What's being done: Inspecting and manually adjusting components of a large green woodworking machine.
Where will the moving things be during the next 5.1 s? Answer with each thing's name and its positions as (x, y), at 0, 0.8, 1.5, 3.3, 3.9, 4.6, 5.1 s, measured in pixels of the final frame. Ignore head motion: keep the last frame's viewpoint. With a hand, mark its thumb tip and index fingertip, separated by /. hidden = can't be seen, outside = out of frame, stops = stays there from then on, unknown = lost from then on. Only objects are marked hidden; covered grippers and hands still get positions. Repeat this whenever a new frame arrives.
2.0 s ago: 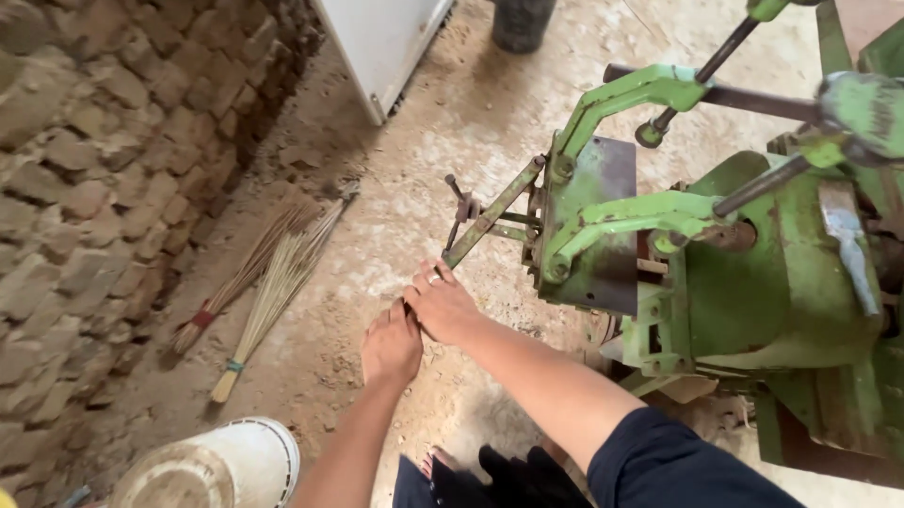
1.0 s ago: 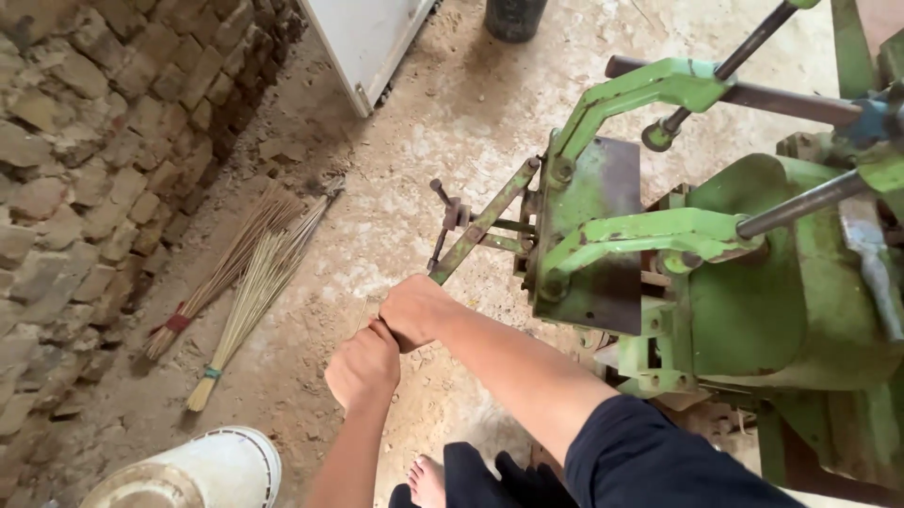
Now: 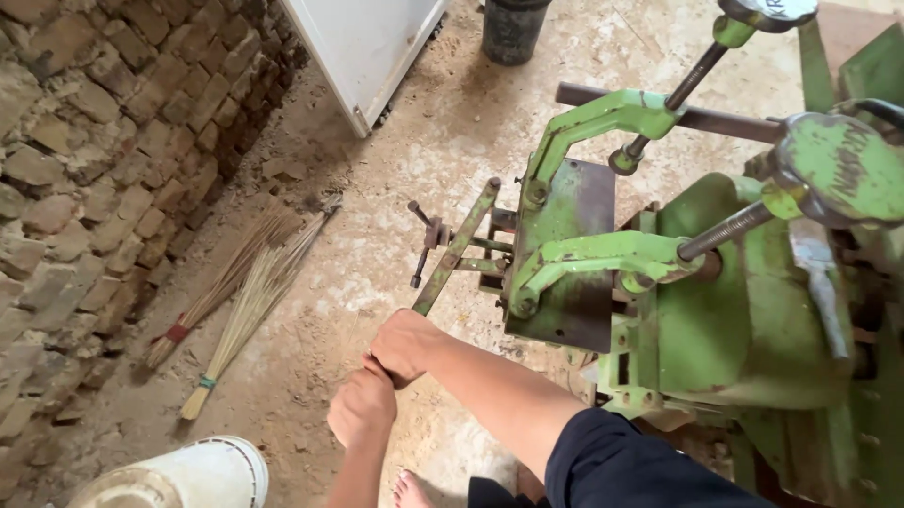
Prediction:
long green metal lever with dark handle: (427, 296) (455, 306) (455, 307) (480, 282) (467, 283) (471, 273) (473, 277)
left hand: (367, 355)/(372, 389) (424, 385)/(435, 412) (426, 380)/(433, 405) (448, 317)/(405, 288) (441, 328)/(428, 328) (450, 340)/(446, 352) (459, 353)/(444, 352)
right hand: (380, 370)/(401, 366) (441, 398)/(458, 393) (440, 388)/(447, 385) (436, 281)/(427, 279) (436, 330)/(451, 348) (445, 341)/(457, 343) (446, 349)/(461, 349)

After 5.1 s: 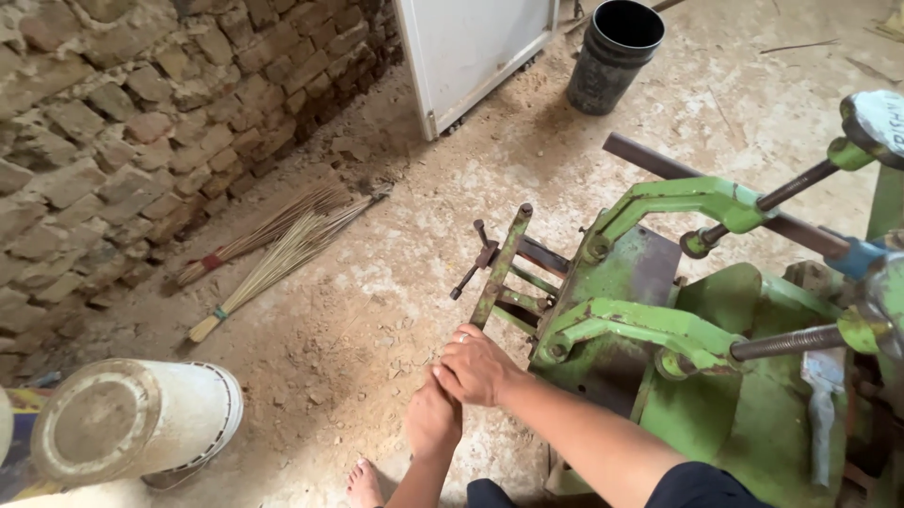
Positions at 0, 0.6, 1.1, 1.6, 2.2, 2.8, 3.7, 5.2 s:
long green metal lever with dark handle: (483, 309) (458, 317) (447, 313) (439, 302) (431, 238) (453, 274) (438, 262) (434, 284)
left hand: (447, 376)/(433, 371) (421, 393)/(422, 397) (387, 387)/(394, 384) (359, 363)/(359, 363) (334, 282)/(339, 276) (350, 301)/(354, 298) (346, 294)/(351, 292) (341, 329)/(352, 324)
right hand: (436, 368)/(450, 373) (437, 380)/(419, 370) (410, 371)/(406, 371) (387, 350)/(387, 350) (362, 273)/(357, 263) (387, 286)/(386, 286) (373, 295)/(386, 292) (373, 322)/(378, 316)

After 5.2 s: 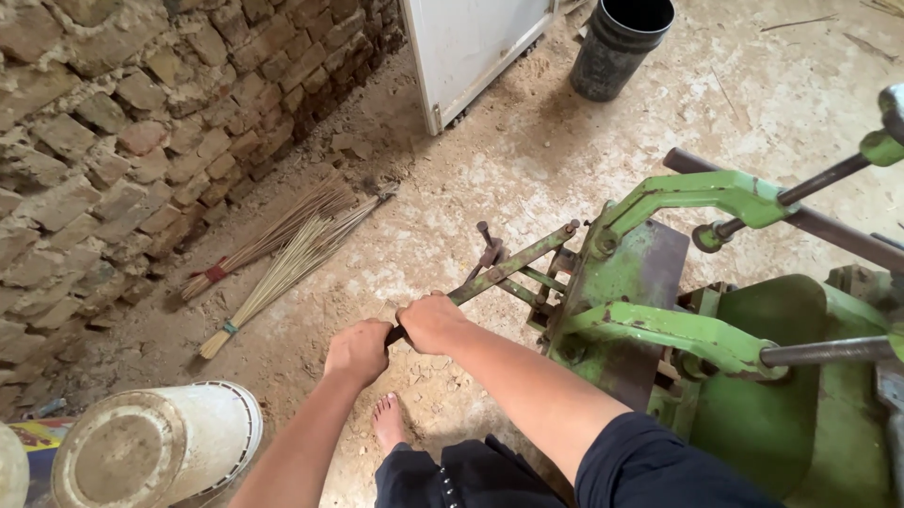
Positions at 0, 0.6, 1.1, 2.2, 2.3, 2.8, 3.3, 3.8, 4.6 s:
long green metal lever with dark handle: (466, 291) (448, 248) (440, 245) (468, 267) stops
left hand: (379, 346)/(388, 340) (357, 293)/(367, 290) (357, 298)/(367, 294) (443, 274)/(438, 271) (471, 275)/(472, 275) (538, 332)/(556, 315) (543, 339)/(561, 321) (511, 312)/(532, 301) (540, 315)/(528, 313)
right hand: (411, 337)/(415, 330) (405, 287)/(397, 277) (408, 300)/(395, 280) (456, 278)/(456, 273) (496, 287)/(493, 284) (565, 298)/(553, 297) (559, 303)/(550, 304) (559, 300)/(559, 295) (556, 295)/(562, 292)

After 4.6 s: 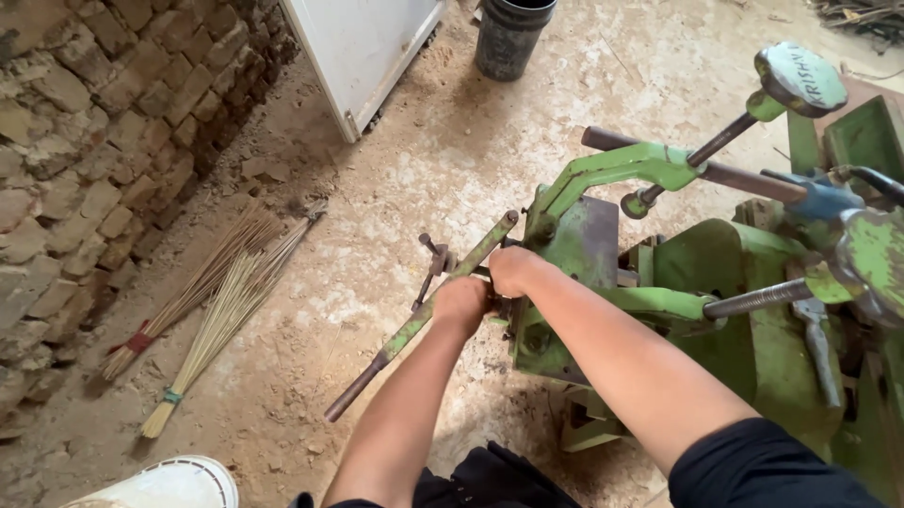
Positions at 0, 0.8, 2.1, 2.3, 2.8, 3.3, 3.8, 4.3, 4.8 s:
long green metal lever with dark handle: (420, 317) (420, 317) (420, 317) (420, 317) (420, 317) (420, 317) (420, 317) (420, 317) (438, 315)
left hand: (492, 306)/(480, 306) (496, 294)/(487, 283) (476, 293)/(482, 289) (475, 292)/(483, 288) (482, 293)/(483, 286) (484, 293)/(482, 288) (480, 277)/(477, 270) (454, 250)/(453, 245) (422, 353)/(404, 333)
right hand: (503, 282)/(508, 277) (498, 280)/(500, 273) (504, 283)/(508, 282) (501, 281)/(504, 278) (497, 281)/(499, 278) (494, 284)/(497, 278) (485, 276)/(487, 271) (457, 243)/(459, 237) (428, 331)/(419, 322)

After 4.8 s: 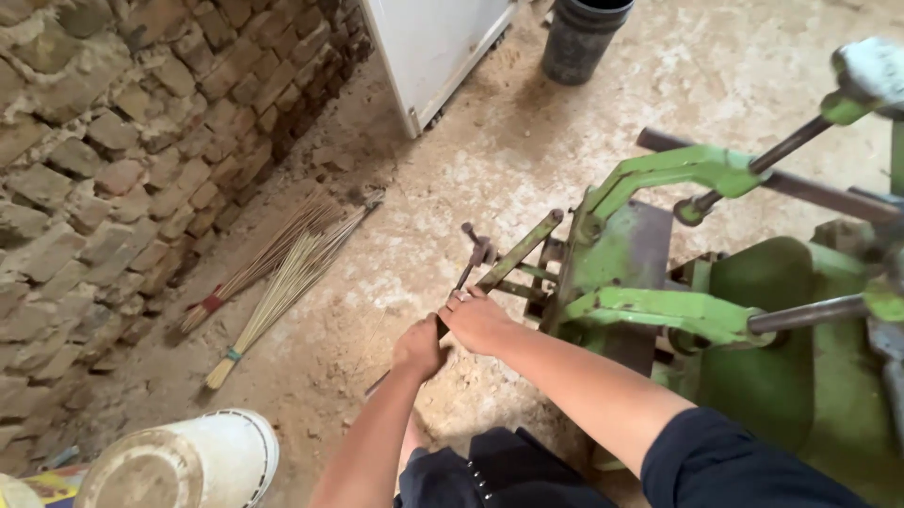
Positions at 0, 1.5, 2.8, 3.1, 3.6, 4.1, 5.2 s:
long green metal lever with dark handle: (463, 302) (418, 226) (462, 146) (464, 157) (437, 175) (412, 243) (429, 266)
left hand: (449, 344)/(434, 323) (383, 228)/(378, 228) (426, 118)/(426, 123) (423, 123)/(429, 125) (386, 151)/(390, 160) (368, 252)/(364, 249) (410, 285)/(405, 268)
right hand: (458, 323)/(449, 314) (405, 227)/(408, 203) (446, 143)/(458, 121) (447, 149)/(455, 125) (421, 170)/(428, 152) (410, 259)/(406, 242) (454, 302)/(447, 259)

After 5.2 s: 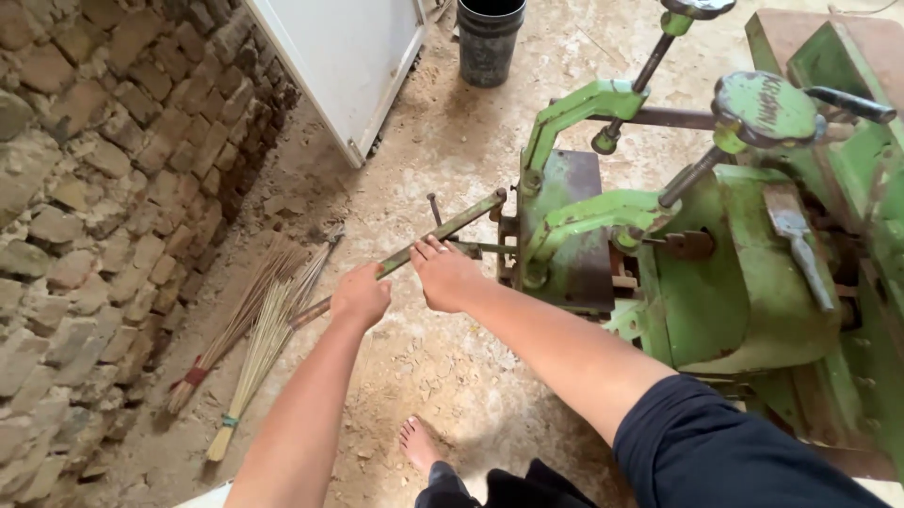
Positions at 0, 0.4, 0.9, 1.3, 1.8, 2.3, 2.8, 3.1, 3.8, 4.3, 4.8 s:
long green metal lever with dark handle: (400, 258) (398, 253) (401, 259) (390, 256) (405, 272) (439, 277) (443, 283) (432, 292) stops
left hand: (386, 283)/(378, 269) (402, 231)/(401, 234) (384, 280)/(384, 265) (385, 274)/(382, 265) (398, 293)/(397, 291) (426, 318)/(424, 316) (435, 318)/(424, 298) (420, 272)/(401, 248) (414, 279)/(417, 281) (388, 216)/(397, 190) (404, 204)/(410, 200)
right hand: (433, 286)/(416, 247) (420, 234)/(412, 228) (453, 231)/(434, 217) (429, 267)/(407, 249) (408, 274)/(402, 262) (441, 312)/(423, 293) (456, 318)/(435, 296) (433, 294)/(410, 257) (428, 307)/(424, 293) (402, 234)/(397, 193) (411, 224)/(417, 217)

